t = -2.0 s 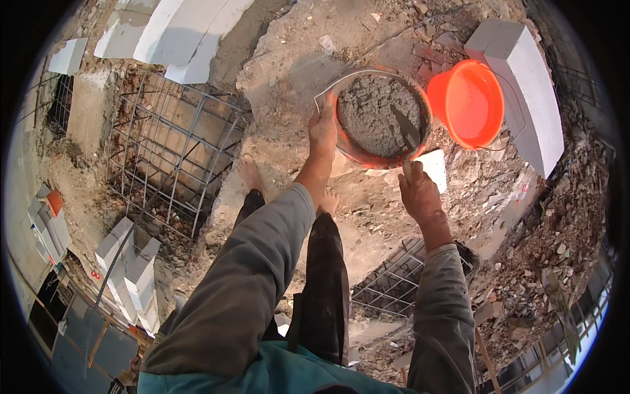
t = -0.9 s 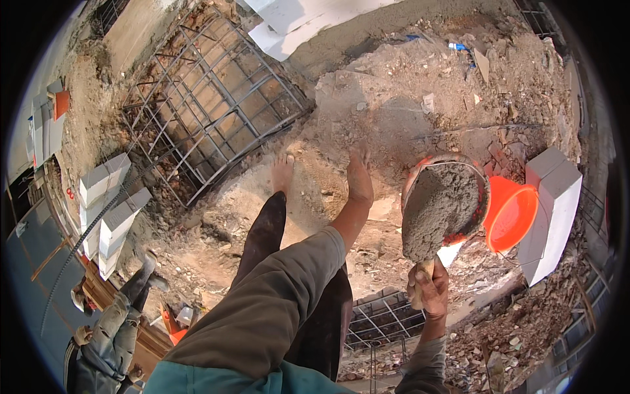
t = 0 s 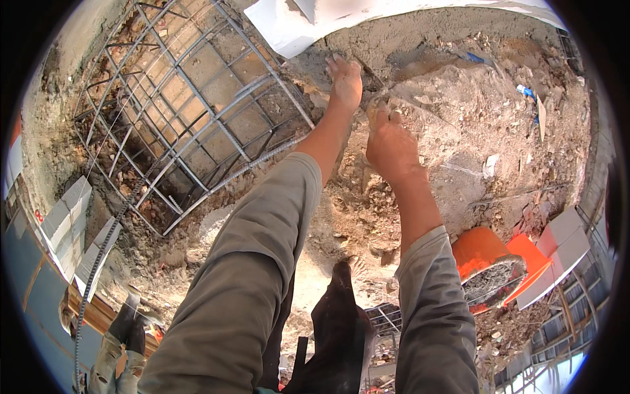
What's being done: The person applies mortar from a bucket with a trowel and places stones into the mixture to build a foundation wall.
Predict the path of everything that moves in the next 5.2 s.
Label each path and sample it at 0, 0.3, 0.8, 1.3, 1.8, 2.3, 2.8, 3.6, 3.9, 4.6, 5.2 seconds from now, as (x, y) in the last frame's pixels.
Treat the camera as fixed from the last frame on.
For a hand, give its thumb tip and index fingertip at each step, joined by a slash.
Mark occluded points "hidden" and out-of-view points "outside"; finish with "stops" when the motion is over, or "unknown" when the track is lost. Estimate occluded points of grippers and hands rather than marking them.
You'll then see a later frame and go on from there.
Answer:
trowel with wooden handle: (377, 98) (380, 95) (421, 203) (409, 268) (408, 281) (501, 160) stops
flat angular tan stone: hidden hidden hidden (386, 107) (449, 155) (461, 163) (371, 81) (346, 58) (346, 56) (457, 67) (408, 64)
left hand: (352, 62)/(334, 57) (364, 75)/(337, 65) (392, 132)/(388, 92) (392, 124)/(391, 87) (436, 168)/(438, 129) (459, 188)/(443, 177) (370, 126)/(357, 120) (365, 102)/(347, 89) (336, 82)/(327, 75) (384, 106)/(374, 87) (404, 206)/(417, 203)
right hand: (381, 136)/(389, 105) (402, 125)/(388, 90) (398, 254)/(422, 224) (373, 305)/(395, 285) (368, 313)/(390, 295) (477, 225)/(482, 212) (360, 116)/(406, 85) (345, 88)/(381, 48) (346, 85)/(379, 44) (436, 100)/(478, 73) (396, 96)/(440, 58)

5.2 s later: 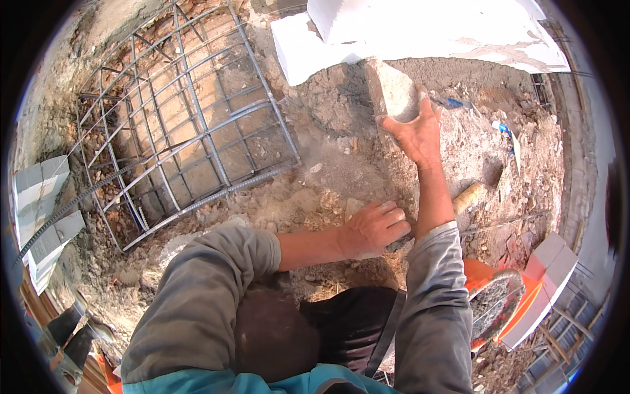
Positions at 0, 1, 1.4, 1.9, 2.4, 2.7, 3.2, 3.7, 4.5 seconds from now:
trowel with wooden handle: (480, 187) (480, 187) (480, 187) (480, 187) (480, 187) (480, 187) (480, 187) (480, 187) (413, 105)
flat angular tan stone: (394, 94) (328, 99) (326, 96) (334, 106) (329, 109) (322, 106) (323, 106) (319, 109) (324, 114)
left hand: (388, 235)/(403, 227) (327, 97)/(314, 103) (331, 94)/(323, 101) (333, 92)/(316, 94) (331, 111)/(308, 106) (329, 106)/(311, 103) (337, 108)/(318, 104) (331, 108)/(306, 103) (335, 116)/(309, 108)
right hand: (382, 121)/(421, 90) (320, 124)/(347, 88) (323, 132)/(344, 93) (357, 111)/(371, 89) (379, 146)/(397, 127) (497, 338)/(509, 326) (370, 265)/(390, 247) (412, 233)/(433, 222) (369, 103)/(382, 98)

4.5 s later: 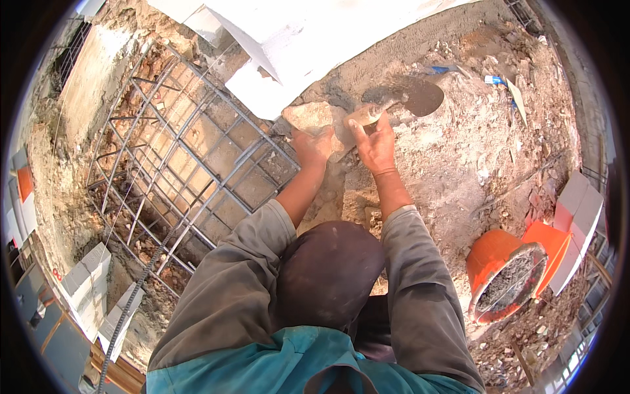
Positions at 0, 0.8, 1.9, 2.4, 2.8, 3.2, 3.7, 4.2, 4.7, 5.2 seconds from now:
trowel with wooden handle: (396, 103) (507, 322) (485, 306) (487, 320) (500, 341) (443, 197) (418, 165) (518, 301) (480, 310) (488, 325)
flat angular tan stone: (319, 125) (320, 124) (326, 129) (326, 129) (326, 129) (324, 123) (310, 120) (330, 135) stops
left hand: (329, 129)/(302, 128) (326, 124)/(307, 128) (507, 276)/(514, 246) (495, 275)/(499, 251) (439, 232)/(442, 186) (330, 137)/(304, 127) (319, 136)/(298, 128) (474, 261)/(469, 199) (498, 277)/(505, 262) (502, 303)/(513, 269)
right hand: (352, 119)/(363, 108) (470, 341)/(478, 331) (476, 318)/(481, 313) (481, 328)/(475, 324) (491, 364)/(489, 349) (439, 223)/(436, 214) (411, 213)/(422, 183) (504, 327)/(511, 320) (468, 320)/(473, 315) (479, 334)/(478, 326)

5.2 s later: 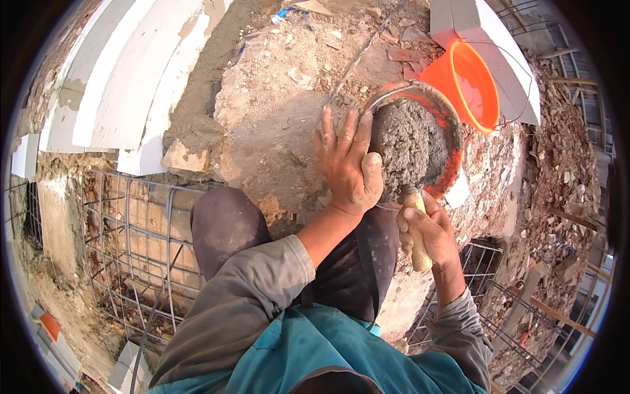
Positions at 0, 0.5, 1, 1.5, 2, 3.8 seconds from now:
trowel with wooden handle: (411, 192) (388, 203) (263, 137) (294, 132) (440, 137) (278, 139)
left hand: (375, 152)/(364, 114) (155, 171)/(169, 163) (193, 159)/(207, 172) (190, 160)/(208, 164) (357, 133)/(301, 95) (163, 171)/(173, 164)
right hand: (408, 210)/(403, 203) (365, 251)/(361, 227) (241, 175)/(252, 163) (279, 181)/(286, 161) (449, 168)/(448, 150) (241, 171)/(247, 162)

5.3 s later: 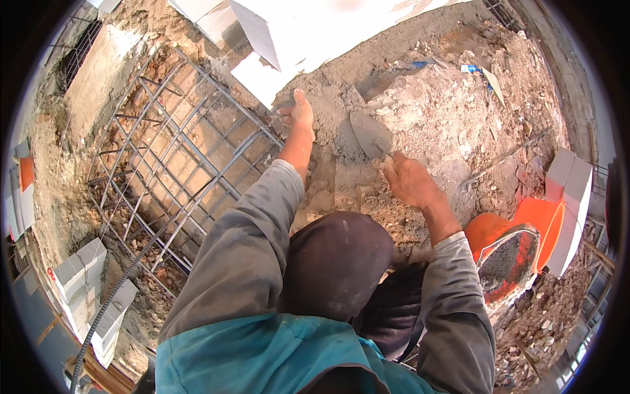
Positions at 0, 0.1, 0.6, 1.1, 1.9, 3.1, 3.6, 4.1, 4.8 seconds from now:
trowel with wooden handle: (379, 146) (370, 149) (470, 232) (492, 275) (488, 283) stops
rough whitish stone: hidden hidden hidden (526, 305) (510, 262) (373, 162) (337, 122) (330, 123) (348, 127)
left hand: (293, 91)/(280, 114) (283, 97)/(282, 114) (284, 104)/(297, 110) (371, 59)/(352, 36) (247, 143)/(232, 122) (348, 137)/(348, 131) (329, 139)/(325, 137) (320, 132)/(313, 140) (313, 131)/(302, 136)
right hand: (382, 167)/(393, 168) (380, 169)/(389, 169) (457, 278)/(469, 267) (495, 293)/(501, 289) (514, 268)/(509, 268) (397, 161)/(400, 151) (359, 122)/(370, 118) (343, 130)/(349, 106) (387, 213)/(407, 180)

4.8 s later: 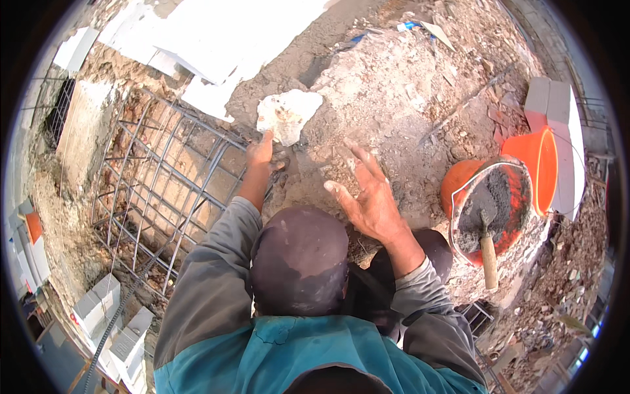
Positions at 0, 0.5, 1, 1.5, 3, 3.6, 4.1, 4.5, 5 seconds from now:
rough whitish stone: (287, 114) (287, 114) (287, 114) (287, 114) (287, 114) (287, 114) (277, 125) (280, 122) (293, 122)
elongated cream stone: hidden (513, 246) (513, 246) (514, 235) (238, 145) (224, 117) (236, 100) stops
left hand: (265, 134)/(260, 143) (212, 103)/(209, 102) (426, 155)/(422, 128) (428, 153)/(413, 130) (268, 161)/(268, 150) (224, 124)/(233, 121) (234, 111)/(240, 117) (233, 115)/(236, 116) (239, 114)/(242, 119)
right hand: (328, 186)/(339, 148) (445, 287)/(450, 281) (496, 240)/(498, 240) (501, 224)/(504, 229) (293, 136)/(297, 119) (257, 78)/(265, 71) (257, 121)/(255, 93) (273, 119)/(275, 97) (289, 119)/(290, 101)

